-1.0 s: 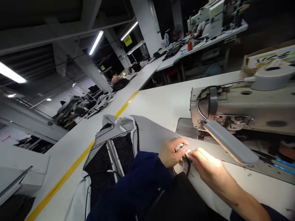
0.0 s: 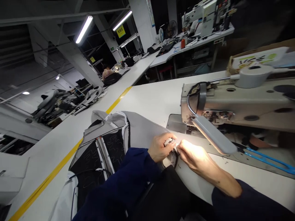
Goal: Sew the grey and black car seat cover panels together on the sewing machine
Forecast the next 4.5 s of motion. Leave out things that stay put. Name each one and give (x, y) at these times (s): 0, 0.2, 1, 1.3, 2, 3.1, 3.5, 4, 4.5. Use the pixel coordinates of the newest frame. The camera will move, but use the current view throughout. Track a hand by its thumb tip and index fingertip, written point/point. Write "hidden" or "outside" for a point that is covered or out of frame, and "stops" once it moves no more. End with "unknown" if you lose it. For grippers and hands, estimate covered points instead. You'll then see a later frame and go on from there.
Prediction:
grey and black car seat cover: (121, 150) (123, 148) (125, 148) (125, 148) (125, 147) (122, 140) (122, 141) (122, 141) (122, 138)
left hand: (174, 143)/(176, 141) (173, 143)/(174, 140) (173, 142)/(173, 139) (173, 142)/(173, 139) (180, 137)/(179, 142) (175, 142)/(175, 142) (177, 142)/(177, 142) (174, 139)/(175, 137) (179, 141)/(176, 139)

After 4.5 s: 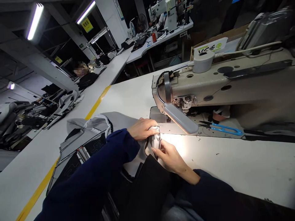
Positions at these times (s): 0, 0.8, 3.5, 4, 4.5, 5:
grey and black car seat cover: (101, 142) (100, 146) (103, 172) (98, 144) (100, 143) (102, 142)
right hand: (153, 147)/(160, 150) (157, 140)/(162, 147) (154, 132)/(156, 136) (155, 138)/(157, 146) (158, 137)/(162, 145) (160, 134)/(163, 140)

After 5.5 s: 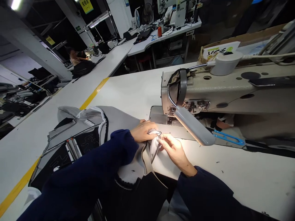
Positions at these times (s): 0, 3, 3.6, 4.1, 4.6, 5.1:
grey and black car seat cover: (96, 141) (105, 154) (108, 149) (111, 143) (109, 145) (110, 138)
grey gooseneck sewing lamp: (195, 126) (191, 125) (207, 123) (207, 123) (203, 122) (208, 122)
left hand: (156, 135)/(156, 134) (160, 126)/(157, 121) (162, 122)/(160, 119) (164, 121)/(161, 118) stops
right hand: (160, 140)/(159, 141) (200, 144)/(199, 126) (209, 128)/(203, 123) (208, 125)/(201, 118) (196, 126)/(198, 109) (183, 139)/(175, 132)

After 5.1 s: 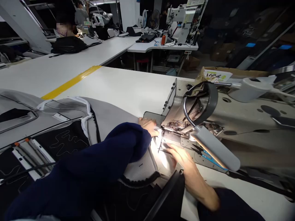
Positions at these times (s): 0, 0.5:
right hand: (177, 158)/(170, 148) (166, 147)/(161, 139)

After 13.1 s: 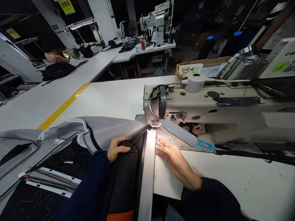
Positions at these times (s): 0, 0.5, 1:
left hand: (129, 147)/(123, 148) (132, 147)/(126, 148) (142, 145)/(132, 151)
right hand: (158, 145)/(155, 140) (155, 136)/(156, 142) (160, 141)/(156, 136)

